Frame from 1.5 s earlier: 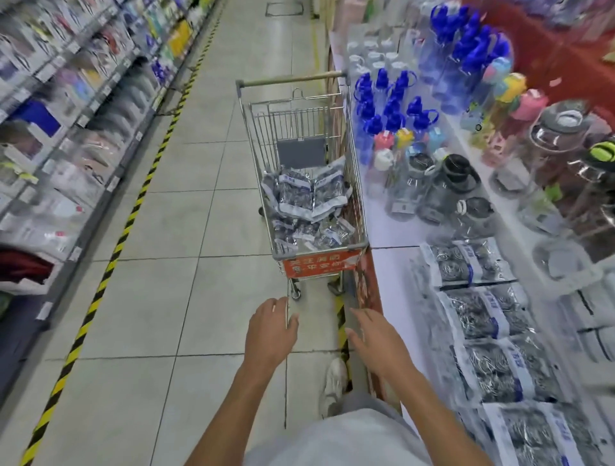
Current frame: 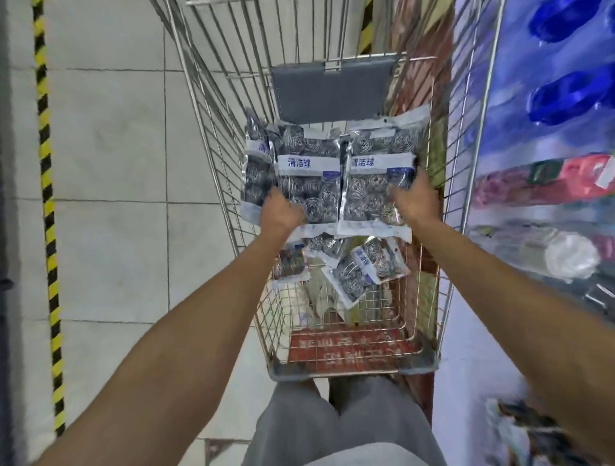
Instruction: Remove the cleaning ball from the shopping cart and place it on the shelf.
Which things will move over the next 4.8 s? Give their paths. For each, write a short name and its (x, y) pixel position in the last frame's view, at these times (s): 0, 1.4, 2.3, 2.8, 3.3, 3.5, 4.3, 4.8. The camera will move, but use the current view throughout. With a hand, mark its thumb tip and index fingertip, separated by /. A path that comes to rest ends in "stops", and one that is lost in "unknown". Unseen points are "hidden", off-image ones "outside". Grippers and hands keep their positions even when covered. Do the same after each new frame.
large steel scourer pack: (308, 180) (240, 341) outside outside outside outside outside outside
large steel scourer pack: (381, 176) (420, 399) outside outside outside outside outside outside
left hand: (301, 209)/(280, 195) (260, 288)/(248, 242) outside outside outside outside outside outside
right hand: (392, 188)/(410, 177) (423, 329)/(463, 301) outside outside outside outside outside outside

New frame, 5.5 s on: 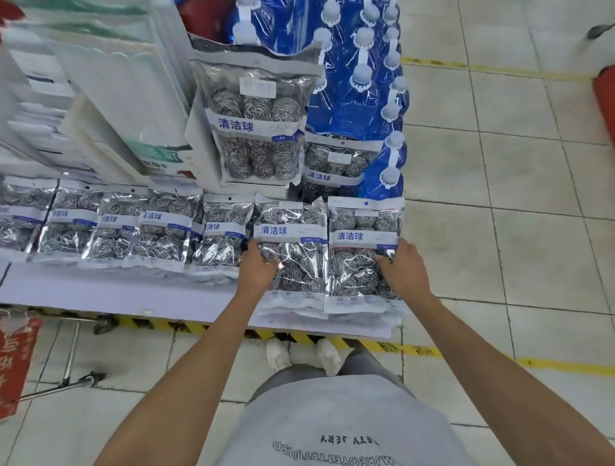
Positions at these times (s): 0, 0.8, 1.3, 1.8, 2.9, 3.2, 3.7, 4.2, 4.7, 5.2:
large steel scourer pack: (290, 254) (307, 232) stops
large steel scourer pack: (363, 254) (370, 229) stops
left hand: (280, 259)/(258, 239) (121, 414)/(102, 417) outside outside outside outside outside outside outside outside
right hand: (376, 257)/(392, 248) (156, 337)/(142, 308) (2, 447)/(5, 409) outside outside outside outside outside outside outside

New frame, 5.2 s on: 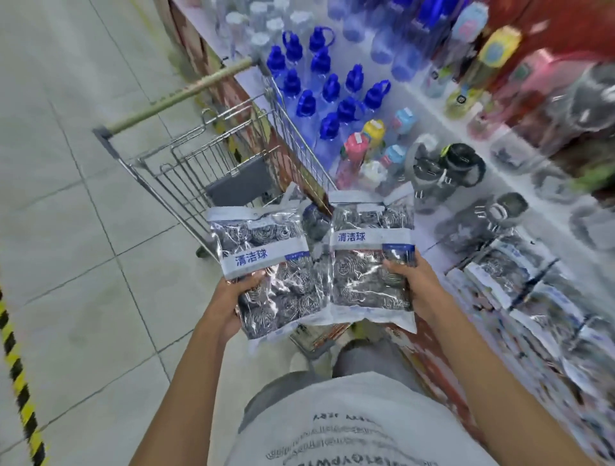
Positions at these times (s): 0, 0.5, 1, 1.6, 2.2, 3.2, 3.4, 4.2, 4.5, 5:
large steel scourer pack: (268, 269) (360, 302) (535, 449) outside outside outside outside outside stops
large steel scourer pack: (372, 258) (490, 361) outside outside outside outside outside outside outside hidden
left hand: (266, 282)/(262, 268) (368, 320)/(362, 304) outside outside outside outside outside outside outside outside
right hand: (379, 264)/(389, 250) (527, 389)/(527, 380) outside outside outside outside outside outside outside outside

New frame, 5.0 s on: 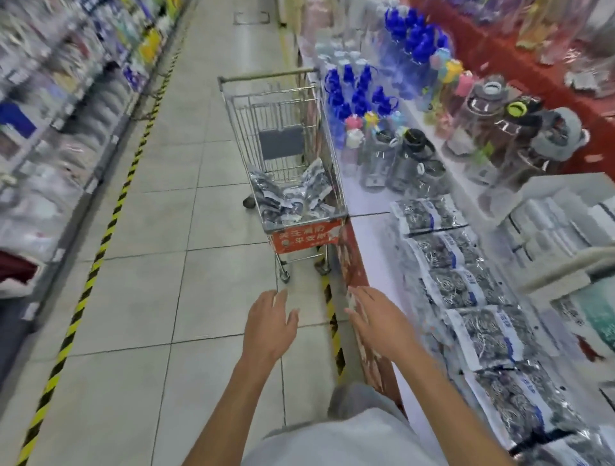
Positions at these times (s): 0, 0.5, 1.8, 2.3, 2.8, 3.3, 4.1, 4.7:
large steel scourer pack: (266, 192) (266, 192) (263, 180) (266, 182) (267, 176) (259, 146) (292, 156) (341, 250)
large steel scourer pack: (315, 184) (315, 184) (310, 175) (311, 181) (307, 174) (309, 145) (341, 185) (352, 341)
left hand: (293, 308)/(283, 293) (279, 220)/(270, 214) (270, 185)/(258, 187) (272, 178)/(262, 183) (274, 174)/(265, 176) (260, 146)/(256, 147) (279, 158)/(283, 158) (324, 244)/(335, 246)
right hand: (349, 307)/(352, 287) (319, 225)/(321, 217) (308, 173)/(316, 171) (306, 178)/(318, 177) (305, 173)/(312, 168) (307, 143)/(316, 139) (344, 190)/(348, 188) (349, 349)/(358, 366)

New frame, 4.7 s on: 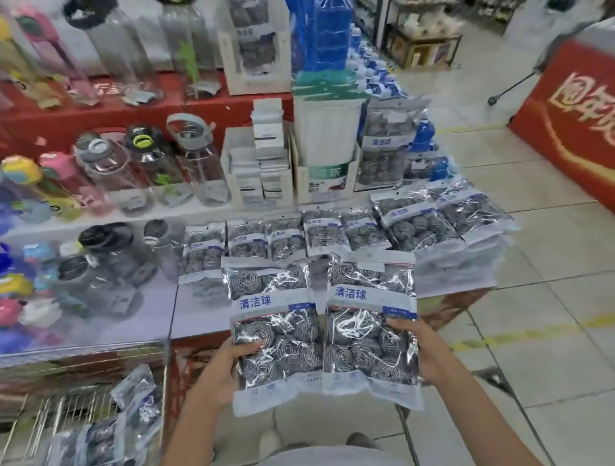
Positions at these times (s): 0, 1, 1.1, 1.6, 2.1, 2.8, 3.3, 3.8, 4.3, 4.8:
large steel scourer pack: (275, 329) (413, 237) (419, 230) (428, 209) (425, 211) (419, 216) (427, 211) (423, 209) (423, 209) hidden
large steel scourer pack: (371, 325) (519, 224) (516, 214) (495, 179) (490, 185) (485, 189) (491, 186) (506, 178) hidden hidden
left hand: (265, 349)/(260, 339) (415, 235)/(389, 240) (417, 228)/(399, 238) (431, 210)/(420, 218) (430, 205)/(397, 209) (425, 210)/(391, 217) (423, 208)/(401, 210) (403, 241)/(379, 242) (370, 353)/(345, 365) (281, 432)/(256, 458)
right hand: (384, 326)/(389, 322) (525, 224)/(521, 222) (522, 214)/(517, 213) (492, 181)/(488, 181) (488, 190)/(486, 182) (482, 194)/(480, 187) (492, 191)/(490, 181) (441, 205)/(423, 194) (374, 277)/(348, 270) (288, 342)/(262, 339)

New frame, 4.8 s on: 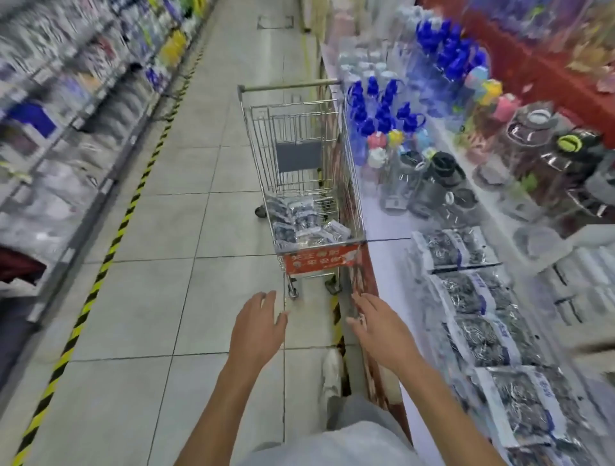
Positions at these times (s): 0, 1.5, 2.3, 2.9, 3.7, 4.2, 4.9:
small steel scourer pack: (279, 209) (276, 176) (284, 194) (290, 180) (319, 148) (393, 204) (461, 218)
small steel scourer pack: (332, 233) (316, 205) (318, 211) (322, 196) (359, 182) (428, 257) (482, 267)
left hand: (283, 308)/(272, 292) (283, 201)/(278, 209) (289, 218)/(287, 222) (296, 202)/(288, 205) (313, 180)/(312, 174) (377, 230)/(381, 223) (439, 239)/(445, 232)
right hand: (352, 316)/(356, 293) (320, 220)/(324, 230) (323, 223)/(324, 233) (325, 210)/(332, 212) (371, 206)/(370, 209) (438, 269)/(451, 297) (490, 275)/(487, 306)

